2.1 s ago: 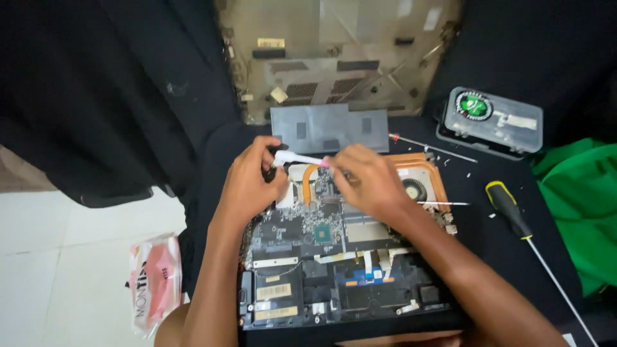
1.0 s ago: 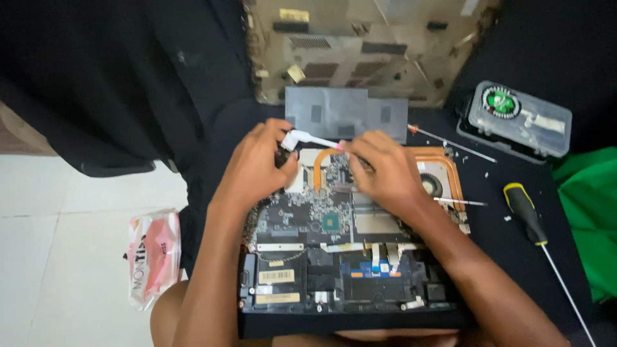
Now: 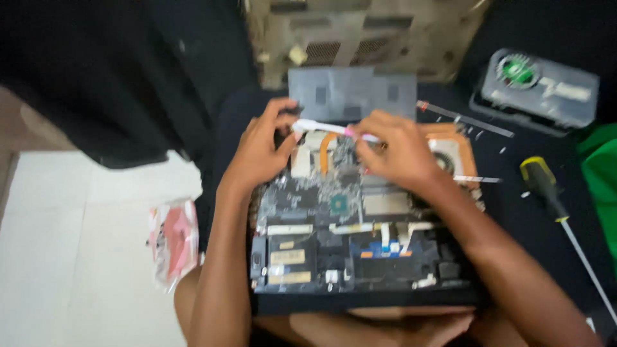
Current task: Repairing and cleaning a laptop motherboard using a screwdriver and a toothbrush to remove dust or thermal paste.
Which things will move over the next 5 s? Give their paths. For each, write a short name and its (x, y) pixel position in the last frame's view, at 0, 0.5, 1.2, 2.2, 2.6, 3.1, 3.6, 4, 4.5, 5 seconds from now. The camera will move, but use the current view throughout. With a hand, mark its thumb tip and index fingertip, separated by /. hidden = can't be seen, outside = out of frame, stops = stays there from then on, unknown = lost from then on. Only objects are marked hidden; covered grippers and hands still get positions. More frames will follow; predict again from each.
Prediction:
white and pink toothbrush: (347, 131) (346, 135) (344, 136) (360, 119) stops
small Wi-Fi card with white label: (298, 126) (300, 128) (306, 129) (279, 133) (276, 138) (282, 143) (282, 148) stops
left hand: (296, 138)/(296, 107) (299, 140)/(299, 106) (299, 143)/(302, 106) (275, 146)/(278, 131) (279, 153)/(281, 126) (273, 157)/(285, 128) (274, 159)/(283, 143) (275, 162)/(280, 150) (275, 158)/(282, 146) (276, 164)/(280, 147)
right hand: (359, 140)/(356, 138) (358, 139)/(354, 140) (356, 141)/(353, 141) (366, 124)/(363, 120) stops

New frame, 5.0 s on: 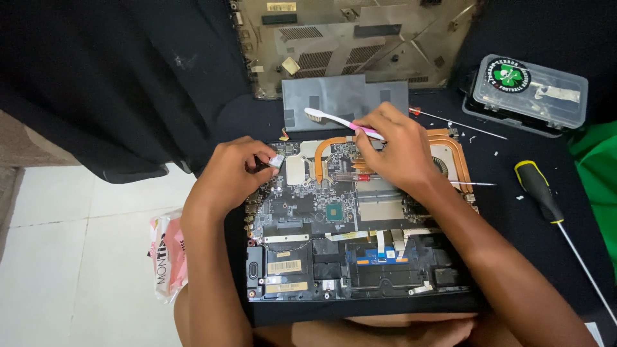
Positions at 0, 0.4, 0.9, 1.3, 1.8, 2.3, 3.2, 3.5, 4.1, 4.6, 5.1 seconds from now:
white and pink toothbrush: (352, 125) (352, 125) (353, 125) (352, 126) (353, 126) (354, 126) (353, 126) (352, 126) (349, 128) (319, 156) (325, 158)
right hand: (357, 129)/(355, 126) (358, 130)/(355, 127) (359, 130)/(354, 126) (359, 130)/(355, 126) (360, 130)/(355, 126) (358, 130)/(355, 126) (359, 130)/(355, 124) (359, 130)/(356, 126) (356, 133)/(352, 128) (334, 163)/(325, 165) (337, 161)/(332, 164)

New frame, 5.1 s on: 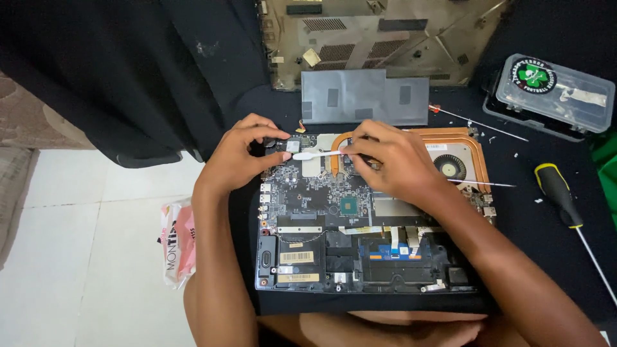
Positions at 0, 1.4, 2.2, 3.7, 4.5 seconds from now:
white and pink toothbrush: (342, 151) (346, 144) (372, 114) stops
left hand: (284, 157)/(288, 139) (280, 151)/(279, 144) (285, 161)/(287, 153) (284, 157)/(291, 137) (280, 111)/(280, 103)
right hand: (355, 155)/(349, 158) (355, 151)/(347, 151) (380, 120)/(372, 115) stops

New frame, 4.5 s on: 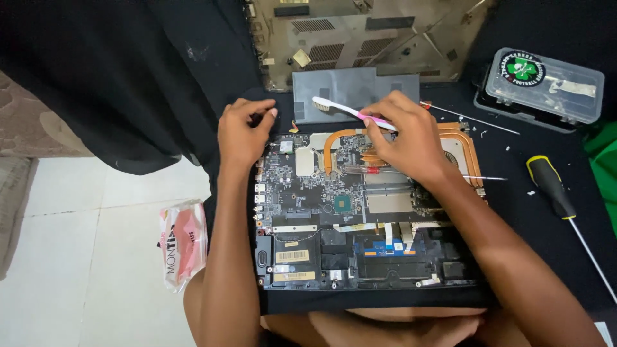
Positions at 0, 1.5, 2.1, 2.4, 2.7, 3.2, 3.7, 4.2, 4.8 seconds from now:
left hand: (273, 112)/(273, 104) (285, 153)/(285, 154) (286, 157)/(287, 155) (284, 157)/(286, 157) (284, 156)/(286, 156) (285, 155)/(284, 156) (285, 156)/(284, 156) (285, 157)/(286, 156) (282, 160)/(288, 155)

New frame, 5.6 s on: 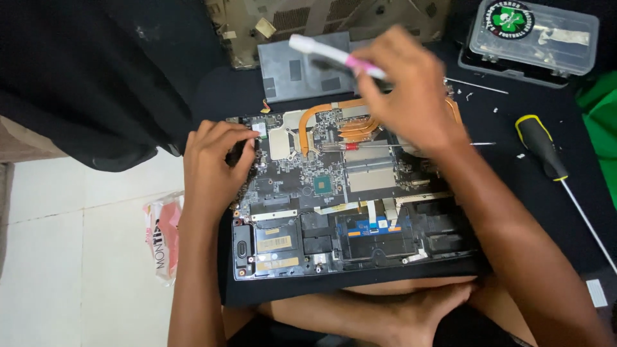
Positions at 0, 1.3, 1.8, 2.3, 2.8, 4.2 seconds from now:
white and pink toothbrush: (351, 61) (485, 101) stops
screwdriver with clear and red handle: (351, 147) (351, 148) outside (261, 17) (249, 32) (220, 70)
left hand: (250, 141)/(257, 135) (243, 147)/(254, 141) (242, 152)/(254, 136) (240, 148)/(257, 137) (236, 150)/(255, 141) (260, 142)/(256, 140)
right hand: (362, 68)/(354, 57) (390, 151)/(397, 155) (256, 48)/(259, 30) (252, 56)/(257, 43) (244, 60)/(248, 47) (212, 108)/(232, 112)

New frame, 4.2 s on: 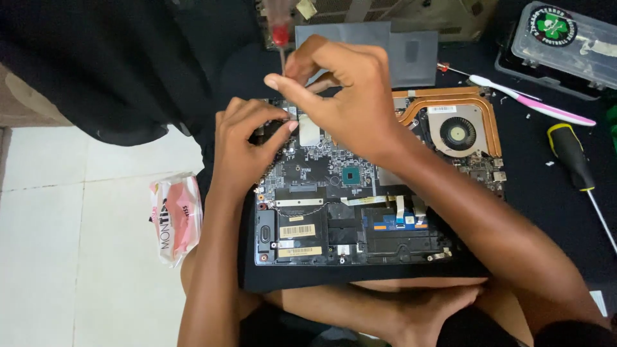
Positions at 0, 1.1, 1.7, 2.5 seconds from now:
screwdriver with clear and red handle: (281, 39) (242, 13) (259, 23) (306, 19)
left hand: (294, 124)/(289, 121) (281, 111)/(284, 108) (282, 108)/(281, 126) (294, 114)/(310, 99)
right hand: (268, 78)/(288, 85) (270, 90)/(259, 69) (267, 94)/(272, 94) (287, 30)/(315, 35)

